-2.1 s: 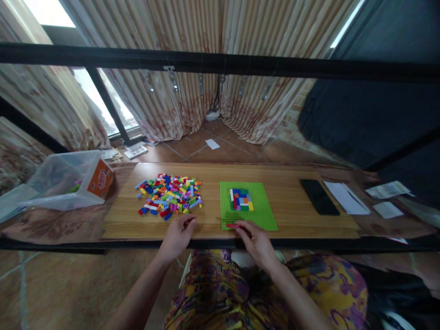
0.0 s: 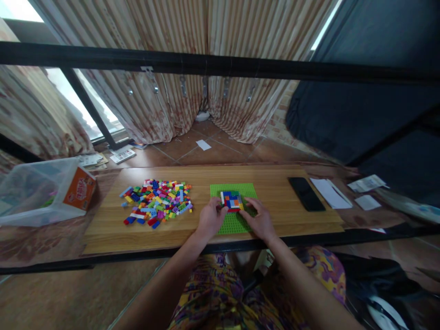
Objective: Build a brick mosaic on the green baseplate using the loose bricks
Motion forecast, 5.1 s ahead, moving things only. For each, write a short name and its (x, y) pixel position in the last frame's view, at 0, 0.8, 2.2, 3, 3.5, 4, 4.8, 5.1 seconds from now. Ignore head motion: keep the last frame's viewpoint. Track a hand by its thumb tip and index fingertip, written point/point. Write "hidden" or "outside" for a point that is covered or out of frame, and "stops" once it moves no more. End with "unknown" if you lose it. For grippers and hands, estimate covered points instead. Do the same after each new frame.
short light blue brick: hidden hidden (245, 193) (241, 196) stops
left hand: (225, 208)/(222, 203) (189, 228)/(192, 227) (191, 228)/(193, 226) (192, 228)/(194, 225) (192, 227)/(194, 226) (192, 227)/(195, 226) (191, 227)/(195, 226) (189, 231)/(193, 229)
right hand: (241, 211)/(243, 199) (208, 209)/(202, 207) (243, 193)/(243, 192) (241, 193)/(238, 194) (240, 195)/(239, 193) (239, 196)/(238, 193) (239, 198)/(238, 194) (242, 195)/(243, 193)

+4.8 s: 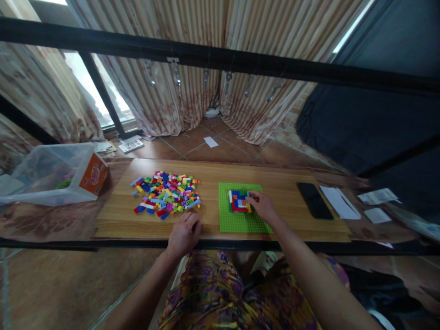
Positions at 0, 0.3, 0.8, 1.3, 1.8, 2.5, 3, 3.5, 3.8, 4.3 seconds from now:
long light blue brick: (192, 205) (192, 205) (192, 205) (198, 205) (199, 202) (242, 196) (243, 197) (242, 195) stops
left hand: (199, 221)/(202, 220) (197, 225)/(200, 223) (173, 228)/(177, 225) (164, 221)/(167, 217) (181, 216)/(183, 212) stops
right hand: (247, 197)/(246, 193) (251, 195)/(251, 193) (205, 207)/(201, 204) (201, 205)/(198, 207) (204, 203)/(199, 203) (247, 196)/(244, 197) (244, 195)/(242, 195) (250, 190)/(249, 189) (247, 190)/(245, 188) (237, 194)/(240, 189)

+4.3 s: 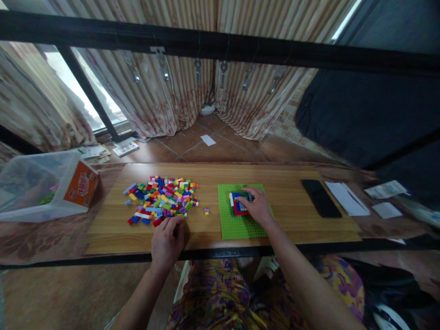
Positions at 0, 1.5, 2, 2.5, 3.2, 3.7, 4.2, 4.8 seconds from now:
left hand: (182, 224)/(184, 223) (202, 221)/(204, 212) (239, 212)/(236, 198) (240, 212)/(236, 198) (234, 215)/(233, 195) (192, 231)/(196, 218) (178, 233)/(183, 231) (180, 232)/(184, 228)
right hand: (239, 197)/(241, 191) (240, 198)/(240, 197) (240, 197)/(241, 195) (240, 195)/(240, 193) (248, 188)/(243, 190) (250, 204)/(245, 202) (208, 219)/(201, 215) (188, 209)/(183, 204)

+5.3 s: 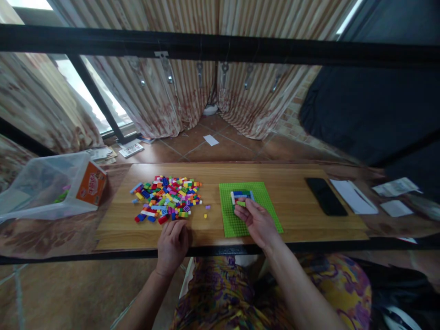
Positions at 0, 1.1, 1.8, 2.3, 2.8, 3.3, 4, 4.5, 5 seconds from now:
lime green brick: (241, 204) (250, 197) stops
right hand: (247, 200)/(242, 201) (250, 196)/(249, 196) (251, 194)/(248, 194) (249, 200)/(246, 195) (250, 199)/(247, 197) (250, 199)/(248, 196) (249, 200)/(248, 195) (248, 194)/(251, 190) (247, 195)/(248, 194)

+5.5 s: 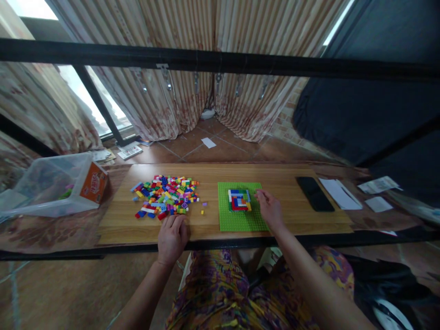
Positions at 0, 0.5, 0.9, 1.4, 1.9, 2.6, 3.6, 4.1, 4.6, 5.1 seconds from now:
small purple brick: (205, 204) (205, 204) (204, 205) (207, 210) (206, 212) (238, 204) (245, 201) stops
right hand: (259, 191)/(254, 191) (216, 219)/(211, 217) (209, 210)/(204, 209) (207, 206)/(206, 212) (205, 212)/(202, 213) (240, 204)/(237, 206) (245, 199)/(249, 200) (244, 200)/(248, 201) (245, 195)/(249, 201) (242, 198)/(249, 201)

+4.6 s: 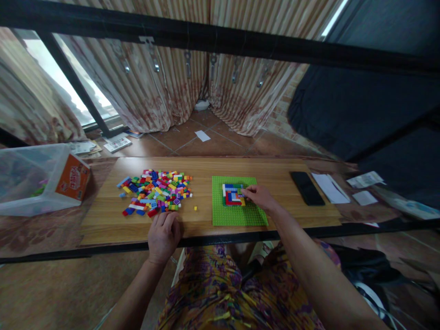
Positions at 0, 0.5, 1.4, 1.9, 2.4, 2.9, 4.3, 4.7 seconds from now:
left hand: (176, 219)/(179, 216) (176, 220)/(180, 216) (176, 220)/(179, 217) (176, 220)/(180, 217) (175, 222)/(180, 218) (172, 224)/(176, 222) (176, 228)/(178, 230) (177, 228)/(178, 231)
right hand: (240, 190)/(243, 196) (237, 194)/(244, 196) (239, 187)/(244, 196) (241, 189)/(245, 196) (233, 195)/(232, 200) (191, 216)/(186, 215) unknown

